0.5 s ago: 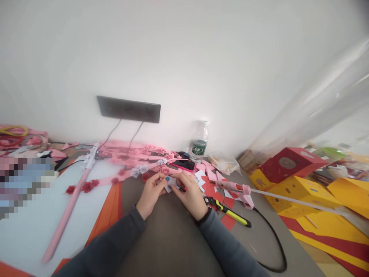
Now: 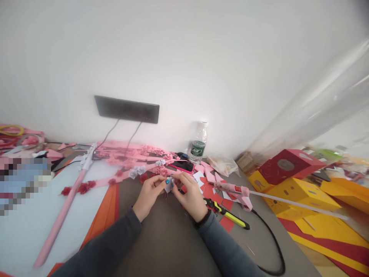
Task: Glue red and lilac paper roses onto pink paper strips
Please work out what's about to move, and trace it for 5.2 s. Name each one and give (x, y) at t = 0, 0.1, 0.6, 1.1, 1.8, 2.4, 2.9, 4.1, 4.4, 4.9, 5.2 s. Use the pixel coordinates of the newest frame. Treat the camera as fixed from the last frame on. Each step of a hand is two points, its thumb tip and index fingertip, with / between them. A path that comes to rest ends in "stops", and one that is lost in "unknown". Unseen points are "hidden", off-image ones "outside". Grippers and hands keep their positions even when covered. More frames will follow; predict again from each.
left hand: (170, 181)/(169, 182) (169, 178)/(168, 180) (169, 178)/(166, 178) (175, 187)/(170, 179) (174, 185)/(172, 178) (167, 175)/(168, 173) (169, 179)/(165, 174) (173, 183)/(170, 175) (172, 184)/(168, 178) (169, 183)/(168, 180) (169, 182)/(173, 174)
right hand: (175, 184)/(169, 178) (177, 183)/(169, 176) (177, 180)/(171, 175) (173, 184)/(170, 180) (180, 182)/(174, 179) (175, 182)/(166, 177) (178, 181)/(171, 176) (174, 181)/(178, 189) (172, 183)/(175, 193) (173, 182)/(175, 192) (175, 179)/(173, 186)

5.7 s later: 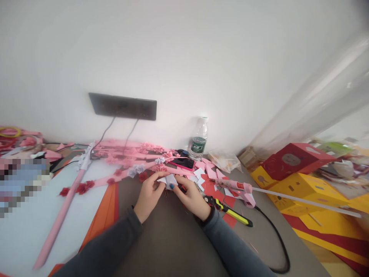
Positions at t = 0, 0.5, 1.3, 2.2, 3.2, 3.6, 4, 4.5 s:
left hand: (166, 182)/(170, 175) (164, 172)/(169, 172) (171, 179)/(167, 183) (174, 184)/(171, 186) (175, 184)/(170, 188) (173, 185)/(174, 186) (170, 178)/(173, 178) (171, 179)/(173, 180)
right hand: (169, 183)/(170, 190) (174, 178)/(171, 184) (173, 182)/(168, 186) (174, 180)/(170, 184) (176, 176)/(178, 183) (174, 178)/(179, 185) (172, 184)/(170, 180) (170, 187)/(171, 183)

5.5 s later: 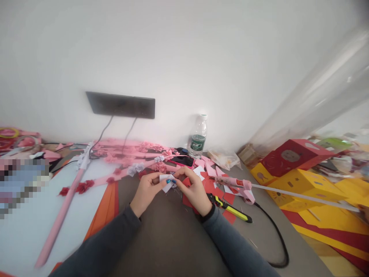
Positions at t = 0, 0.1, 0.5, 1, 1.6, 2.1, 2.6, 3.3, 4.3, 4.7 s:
small lilac paper square: (168, 182) (168, 182) (167, 181) (168, 182) (166, 183) (168, 186) (170, 180) (173, 176) (173, 180) (175, 181)
left hand: (171, 180)/(172, 177) (171, 180)/(172, 177) (171, 180)/(170, 180) (170, 178)/(169, 180) (171, 179)/(166, 182) (172, 180)/(171, 181) (169, 178)/(167, 175) (169, 179)/(168, 176) (168, 181)/(167, 182) (170, 182)/(169, 179)
right hand: (174, 178)/(174, 179) (173, 178)/(173, 178) (172, 178)/(173, 179) (172, 178)/(173, 181) (171, 179)/(173, 182) (170, 181)/(174, 189) (170, 182)/(176, 189) (175, 177)/(177, 184) (174, 179)/(176, 175) (174, 178)/(176, 174)

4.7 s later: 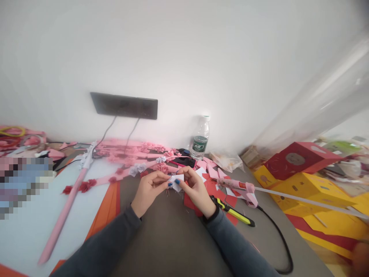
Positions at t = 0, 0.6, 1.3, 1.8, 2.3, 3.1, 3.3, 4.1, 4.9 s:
small lilac paper square: (176, 182) (176, 181) (176, 183) (175, 184) (171, 178) (168, 183) (167, 185) (171, 181) (173, 180)
left hand: (171, 182)/(170, 180) (173, 179)/(171, 176) (172, 182)/(170, 177) (173, 182)/(171, 183) (169, 175)/(167, 178) (173, 182)/(168, 184) (174, 183)/(169, 186) (173, 179)/(173, 185) (174, 184)/(169, 187)
right hand: (176, 179)/(178, 175) (175, 178)/(179, 178) (172, 181)/(174, 182) (171, 183)/(174, 186) (175, 180)/(175, 182) (174, 183)/(174, 187) (172, 187)/(172, 188) (175, 181)/(176, 184) (174, 180)/(175, 184)

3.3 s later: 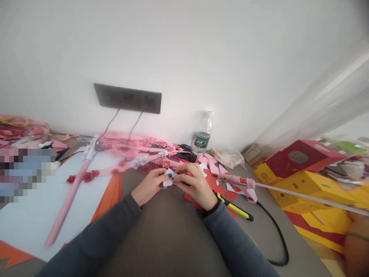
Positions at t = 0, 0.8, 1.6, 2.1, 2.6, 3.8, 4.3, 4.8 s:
small lilac paper square: (169, 178) (173, 174) stops
left hand: (175, 176)/(170, 179) (175, 172)/(174, 178) (175, 177)/(171, 180) (175, 176)/(171, 180) (174, 175)/(174, 179) (171, 174)/(172, 170) (177, 178)/(173, 173) (177, 177)/(170, 177)
right hand: (173, 180)/(173, 181) (177, 174)/(177, 177) (175, 173)/(176, 178) (175, 174)/(176, 180) (181, 174)/(178, 182) (175, 175)/(174, 170) (176, 174)/(179, 174) (178, 173)/(178, 174)

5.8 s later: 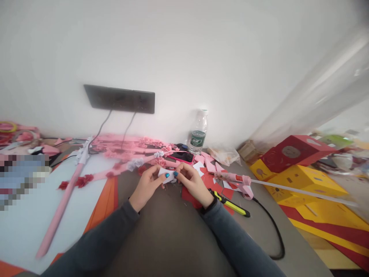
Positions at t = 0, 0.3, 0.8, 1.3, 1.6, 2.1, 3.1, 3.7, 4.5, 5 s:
left hand: (172, 175)/(166, 177) (173, 176)/(167, 176) (173, 176)/(165, 180) (172, 173)/(169, 175) (170, 171)/(166, 178) (169, 172)/(169, 177) (171, 173)/(167, 169) (168, 174)/(170, 165) (171, 176)/(167, 175) (173, 176)/(166, 174)
right hand: (173, 172)/(177, 176) (171, 173)/(177, 173) (175, 174)/(174, 177) (174, 174)/(171, 177) (170, 177)/(168, 180) (169, 175)/(174, 180) (174, 172)/(176, 178) (173, 172)/(177, 180) stops

